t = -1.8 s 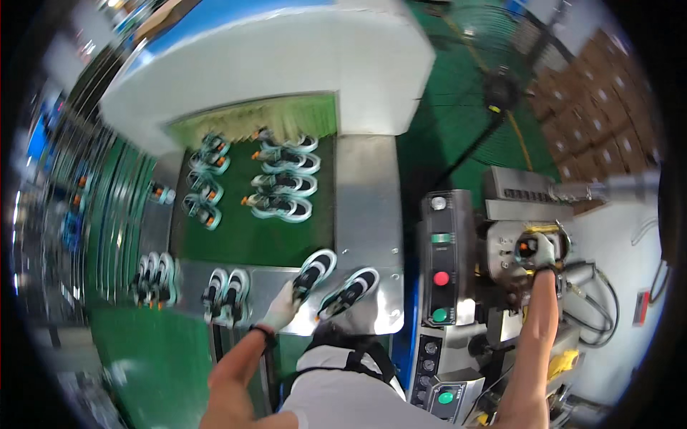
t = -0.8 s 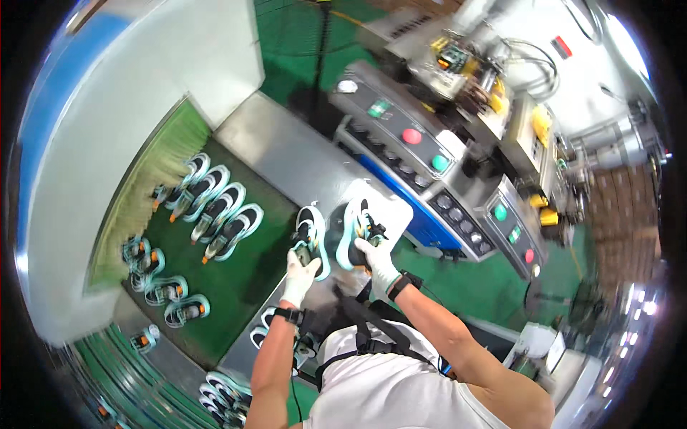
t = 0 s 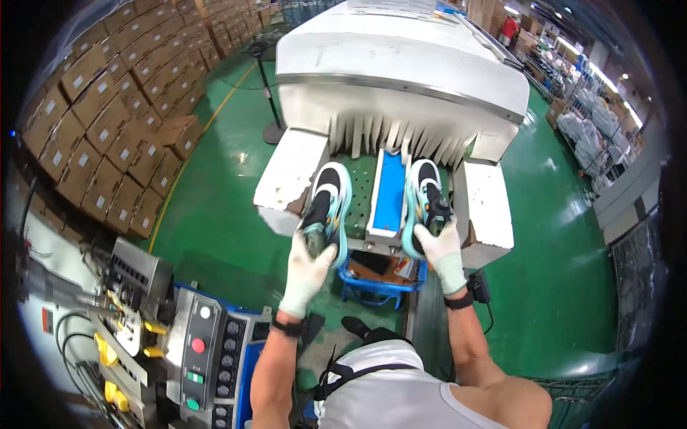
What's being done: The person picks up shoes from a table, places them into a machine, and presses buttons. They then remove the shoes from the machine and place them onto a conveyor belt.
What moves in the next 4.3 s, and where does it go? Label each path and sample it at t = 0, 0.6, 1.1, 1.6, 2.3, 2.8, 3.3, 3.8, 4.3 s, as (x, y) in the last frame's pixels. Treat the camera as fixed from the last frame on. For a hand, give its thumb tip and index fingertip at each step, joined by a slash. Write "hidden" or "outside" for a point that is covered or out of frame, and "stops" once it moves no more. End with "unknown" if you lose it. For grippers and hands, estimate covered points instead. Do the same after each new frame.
black and mint sneaker: (327, 210) (343, 146) (343, 146) (343, 146) (343, 146) (343, 146) (343, 146) hidden hidden
black and mint sneaker: (425, 206) (419, 153) (419, 153) (419, 153) (419, 153) (419, 153) (419, 153) hidden hidden
black and mint sneaker: hidden hidden hidden hidden hidden (138, 313) (141, 312) (224, 425) outside
black and mint sneaker: outside outside outside outside outside (206, 328) (194, 311) (140, 295) (128, 280)
left hand: (333, 248)/(314, 226) (330, 269)/(317, 253) outside outside outside (141, 317)/(133, 323) (137, 320)/(142, 323) outside outside
right hand: (417, 228)/(439, 208) (346, 220)/(348, 195) (280, 367)/(279, 360) (290, 406)/(283, 399) outside (230, 331)/(229, 323) (218, 317)/(218, 310) (145, 305)/(146, 294) (155, 349)/(138, 333)

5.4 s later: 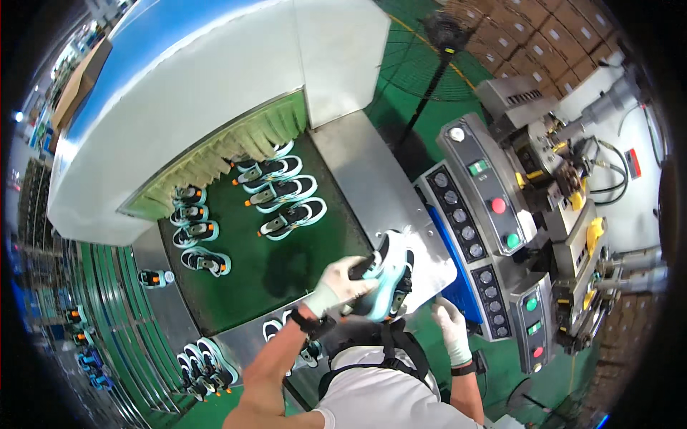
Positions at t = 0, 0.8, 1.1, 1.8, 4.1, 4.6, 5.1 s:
black and mint sneaker: hidden (598, 167) (598, 167) (598, 167) (371, 269) (366, 270) (457, 285)
black and mint sneaker: (401, 284) (401, 284) (401, 284) (401, 284) (401, 284) (399, 278) (453, 311)
black and mint sneaker: (380, 277) (540, 294) (541, 283) (543, 279) (533, 148) (533, 148) hidden
left hand: (376, 286)/(367, 262) (501, 249)/(503, 231) (501, 249)/(501, 231) (505, 212)/(501, 183) (372, 292)/(355, 279) (385, 288)/(369, 262) (408, 309)/(407, 282)
right hand: (440, 311)/(441, 301) (545, 324)/(540, 297) (548, 310)/(539, 289) (551, 305)/(541, 284) (488, 210)/(501, 192) (406, 272)/(414, 263) (447, 311)/(448, 309)

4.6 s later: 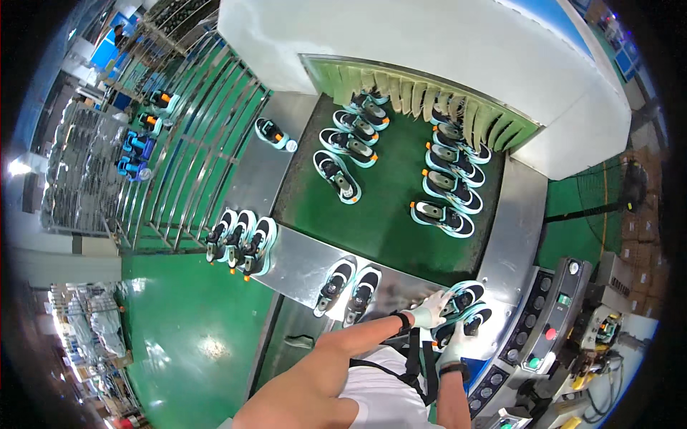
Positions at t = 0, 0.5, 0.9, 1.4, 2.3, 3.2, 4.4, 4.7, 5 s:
black and mint sneaker: (460, 299) (501, 364) outside outside hidden hidden outside outside hidden
black and mint sneaker: (465, 325) (476, 381) outside outside hidden hidden outside outside hidden
black and mint sneaker: hidden hidden hidden hidden hidden hidden (547, 419) (533, 417) (495, 349)
black and mint sneaker: (337, 176) (337, 176) hidden hidden (339, 177) (480, 293) outside outside (536, 414)
left hand: (443, 320)/(454, 290) (448, 352)/(464, 332) outside outside (353, 189)/(340, 175) (475, 315)/(481, 308) (551, 419)/(550, 413) (541, 404)/(544, 398) (486, 340)/(491, 326)
right hand: (465, 323)/(474, 321) (466, 378)/(463, 377) outside outside (432, 394)/(437, 396) (451, 317)/(472, 309) outside outside (543, 408)/(537, 410)

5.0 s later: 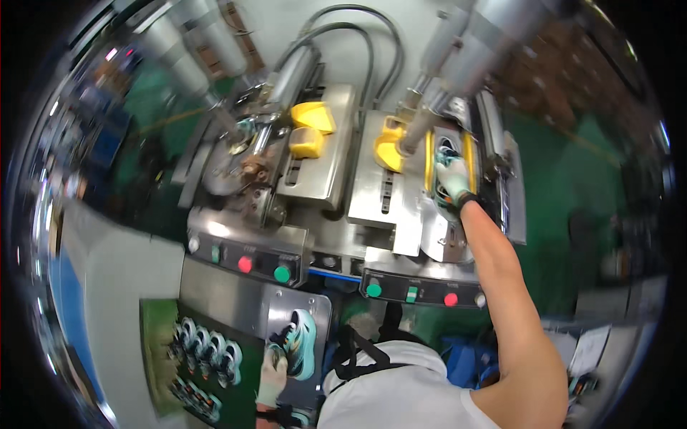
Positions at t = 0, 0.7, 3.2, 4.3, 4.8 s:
black and mint sneaker: (295, 343) (294, 328) stops
black and mint sneaker: hidden hidden (258, 145) (260, 146) (240, 313)
black and mint sneaker: (449, 169) (485, 159) stops
black and mint sneaker: (230, 363) (230, 363) (378, 277) (357, 251) (299, 136)
left hand: (283, 356)/(278, 345) (257, 344)/(242, 332) (241, 255)/(236, 235) (256, 146)/(241, 139) (252, 329)/(238, 322)
right hand: (436, 165)/(442, 170) (391, 289)/(393, 257) (400, 305)/(384, 282) (359, 272)/(364, 248) (295, 134)/(301, 132)

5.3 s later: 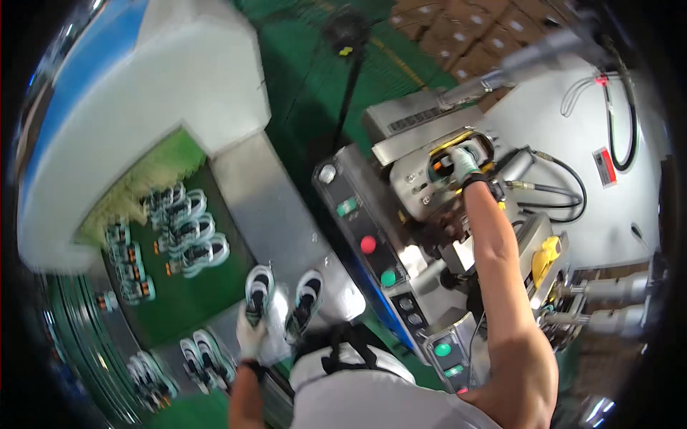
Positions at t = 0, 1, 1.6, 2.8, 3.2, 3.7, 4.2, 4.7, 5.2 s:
black and mint sneaker: (305, 304) (306, 307) outside hidden hidden hidden outside stops
black and mint sneaker: (258, 297) (262, 293) outside hidden hidden hidden outside stops
black and mint sneaker: (550, 308) (550, 308) (550, 308) (550, 308) (550, 308) (550, 308) (550, 308) (503, 285) (480, 329)
black and mint sneaker: (455, 161) (454, 133) stops
black and mint sneaker: (136, 290) (136, 290) (136, 290) (136, 290) (136, 296) (234, 314) (432, 390) (437, 411) (515, 319)
left hand: (264, 320)/(245, 304) (265, 313)/(253, 291) outside (156, 296)/(145, 292) (128, 292)/(125, 290) (235, 323)/(233, 318) (487, 360)/(506, 337) (500, 281)/(501, 262) (450, 316)/(451, 305)
right hand: (448, 149)/(446, 151) (307, 311)/(313, 307) outside (361, 393)/(372, 388) (359, 376)/(368, 371) (248, 347)/(255, 320) (423, 411)/(422, 395) (425, 426)/(426, 414) (516, 324)/(515, 316)

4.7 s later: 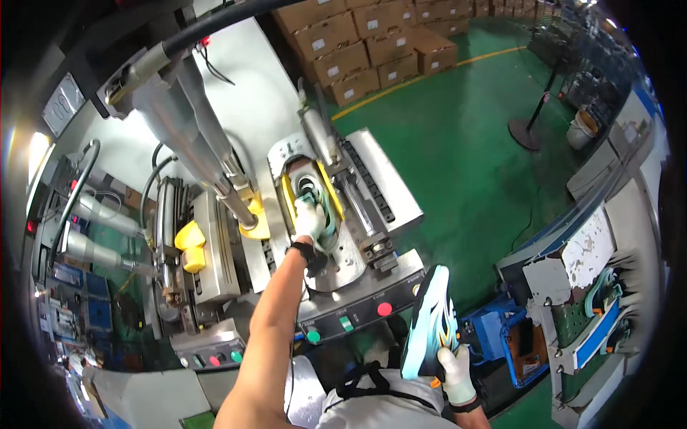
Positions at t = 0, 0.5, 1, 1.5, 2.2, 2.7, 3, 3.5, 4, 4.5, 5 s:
black and mint sneaker: (316, 208) (277, 311) (289, 399) stops
black and mint sneaker: (174, 271) (174, 271) (174, 271) (174, 271) (174, 271) (174, 271) (174, 271) (174, 271) (174, 271) (174, 271) (193, 272)
black and mint sneaker: (432, 326) (318, 224) (333, 184) (324, 171) stops
black and mint sneaker: outside outside outside outside outside (253, 369) (252, 332) (244, 335) (244, 346) (250, 338) (259, 336)
left hand: (317, 206)/(299, 202) (269, 328)/(269, 318) (299, 402)/(290, 400) (274, 422)/(265, 418) outside/(272, 426) (235, 388)/(224, 377) (229, 364)/(219, 353) (236, 373)/(229, 363) (237, 377)/(231, 368) (183, 339)/(172, 329) (197, 278)/(185, 274)
right hand: (437, 353)/(436, 335) (325, 224)/(327, 213) (329, 183)/(329, 176) (340, 320)/(313, 302) (312, 389)/(315, 377) (276, 373)/(271, 361) (280, 348)/(269, 331) (266, 347)/(258, 328) (267, 358)/(260, 343) (272, 354)/(267, 333) (279, 357)/(278, 334)

